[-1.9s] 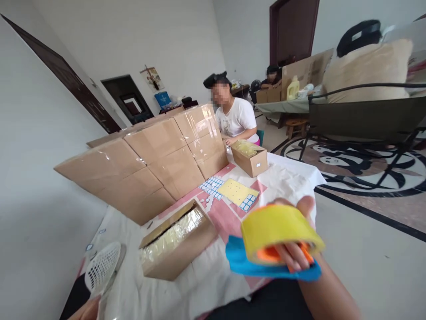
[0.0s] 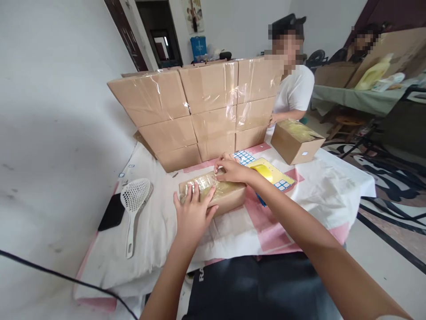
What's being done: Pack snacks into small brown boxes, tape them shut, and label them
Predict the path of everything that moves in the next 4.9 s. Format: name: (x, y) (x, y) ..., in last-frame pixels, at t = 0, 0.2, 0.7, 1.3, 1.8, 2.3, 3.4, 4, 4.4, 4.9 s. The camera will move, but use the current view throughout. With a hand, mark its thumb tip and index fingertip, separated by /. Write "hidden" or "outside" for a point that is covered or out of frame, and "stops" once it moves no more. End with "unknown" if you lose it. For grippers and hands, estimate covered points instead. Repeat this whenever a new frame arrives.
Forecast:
yellow label backing sheet: (276, 175) (276, 175) (276, 175) (276, 175) (276, 175) (263, 177) (288, 167) (297, 166) (306, 155) (293, 155)
strip of clear tape: (202, 182) (201, 184) (219, 174) (204, 182) (209, 181) (209, 181) hidden hidden hidden hidden
left hand: (214, 204)/(214, 186) (221, 200)/(216, 176) (222, 200)/(210, 173) (222, 200)/(224, 186) (219, 200)/(227, 187) (233, 195)/(229, 184) (282, 182)/(280, 162) (284, 180)/(283, 176) (283, 180)/(287, 179) (284, 182)/(286, 181)
right hand: (216, 178)/(216, 174) (218, 175)/(216, 174) (239, 158)/(241, 157) (218, 178)/(218, 174) (264, 153)/(265, 151) (279, 181)/(282, 173) (294, 180)/(283, 176) (299, 180)/(289, 174) (300, 179)/(287, 176) (307, 174)/(291, 180)

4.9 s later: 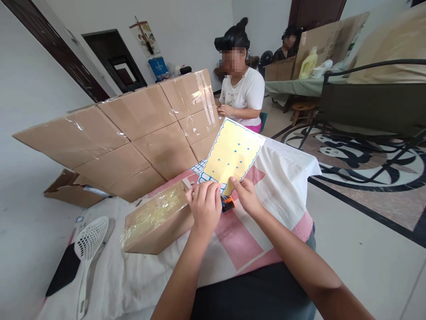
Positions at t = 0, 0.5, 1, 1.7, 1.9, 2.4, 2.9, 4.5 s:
small brown cardboard box: (158, 220) (158, 220) (158, 220) (165, 221) (164, 226) (164, 227) (157, 229) hidden
yellow label backing sheet: (230, 157) (231, 162) (242, 170) stops
small blue-edged white label: hidden (228, 199) (210, 205) (201, 211) (195, 225) (194, 229) (193, 231) hidden
left hand: (218, 188)/(221, 187) (223, 201)/(225, 200) (205, 209)/(201, 204) (151, 206)/(149, 202) (152, 212)/(153, 205) (154, 212)/(154, 204) unknown
right hand: (230, 176)/(225, 184) (236, 170)/(234, 171) (234, 177)/(232, 172) (204, 210)/(204, 214) (198, 224)/(198, 228) (193, 231)/(195, 232) (189, 236)/(188, 215) (174, 184)/(172, 178)

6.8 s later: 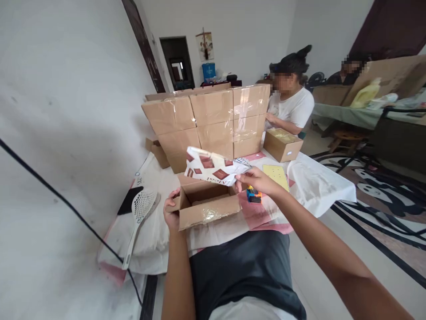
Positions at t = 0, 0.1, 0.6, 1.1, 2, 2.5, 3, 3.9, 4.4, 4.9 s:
small brown cardboard box: hidden (209, 205) (210, 203) (209, 204) (208, 199) (210, 200) (212, 200) (207, 192) (197, 191) (195, 190)
white and red snack packet: (216, 167) (205, 180) (205, 204) (205, 204) hidden hidden hidden hidden hidden hidden
right hand: (235, 177)/(239, 190) (229, 176)/(235, 189) (219, 203)/(216, 202) (250, 187)/(236, 185) (231, 180)/(234, 165) (235, 183)/(234, 169) (234, 191)/(233, 176) (246, 187)/(253, 178) (249, 187)/(251, 184) (250, 186)/(249, 187)

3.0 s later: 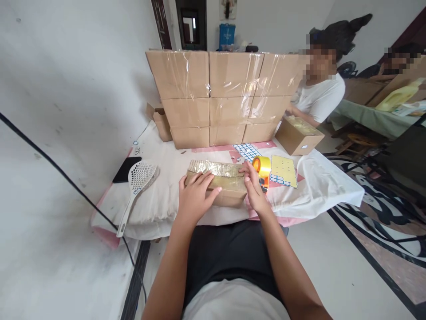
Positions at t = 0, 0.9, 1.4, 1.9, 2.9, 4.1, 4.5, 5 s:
orange and blue tape dispenser with yellow roll: (262, 171) (262, 174) (261, 174) (258, 177) (258, 181) (260, 184) stops
small brown cardboard box: (218, 183) (212, 174) (203, 170) stops
left hand: (221, 189)/(219, 176) (216, 176)/(210, 166) (205, 177)/(204, 172) (252, 200)/(256, 191) (253, 197)/(255, 190) (257, 204)/(259, 205) (258, 202)/(255, 201) (259, 200)/(252, 210)
right hand: (246, 177)/(245, 161) (255, 175)/(263, 167) (258, 176)/(260, 173) (261, 175)/(258, 176) (266, 174)/(258, 179) (269, 173)/(260, 179) (268, 173)/(257, 183) (268, 173)/(258, 183)

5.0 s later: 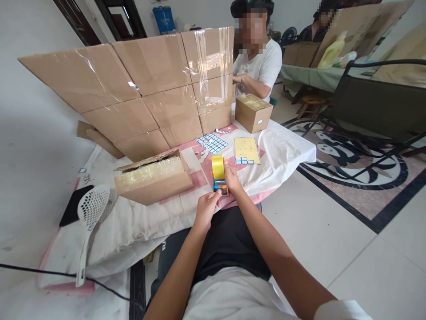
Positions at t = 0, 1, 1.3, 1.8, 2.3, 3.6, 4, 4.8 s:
orange and blue tape dispenser with yellow roll: (219, 174) (216, 178) (212, 190) (206, 213) (196, 249) (215, 163) stops
strip of clear tape: hidden (219, 211) (210, 226) (170, 222) (111, 216) (164, 227) (171, 212) (139, 175)
left hand: (221, 188)/(220, 200) (220, 220)/(208, 234) (208, 234)/(198, 251) (176, 269)/(179, 278) (158, 241)/(127, 214) (161, 234)/(158, 249) (151, 222)/(155, 222) (131, 186)/(126, 176)

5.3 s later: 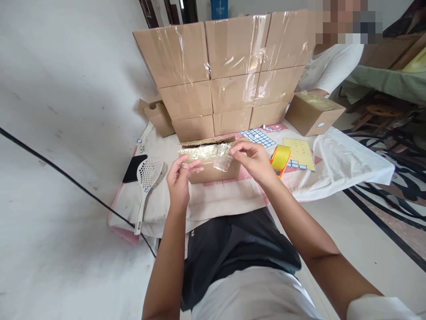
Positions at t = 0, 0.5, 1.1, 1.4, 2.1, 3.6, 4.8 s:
small brown cardboard box: (210, 162) (210, 162) (210, 162) (215, 162) (212, 163) (213, 151) (228, 148)
strip of clear tape: (210, 158) (210, 158) (210, 157) (211, 150) (201, 147) (209, 147) hidden
short strip of white labels: hidden hidden hidden hidden hidden (245, 156) (260, 127)
left hand: (188, 163)/(189, 158) (182, 159)/(192, 162) (179, 167)/(178, 161) (200, 159)/(197, 142) (211, 169)/(203, 142) (205, 168)/(210, 150) (267, 111)/(259, 116)
right hand: (228, 150)/(233, 158) (233, 150)/(236, 157) (234, 150)/(236, 158) (230, 148)/(232, 155) (211, 149)/(213, 149) (254, 151)/(247, 147) (275, 131)/(271, 129)

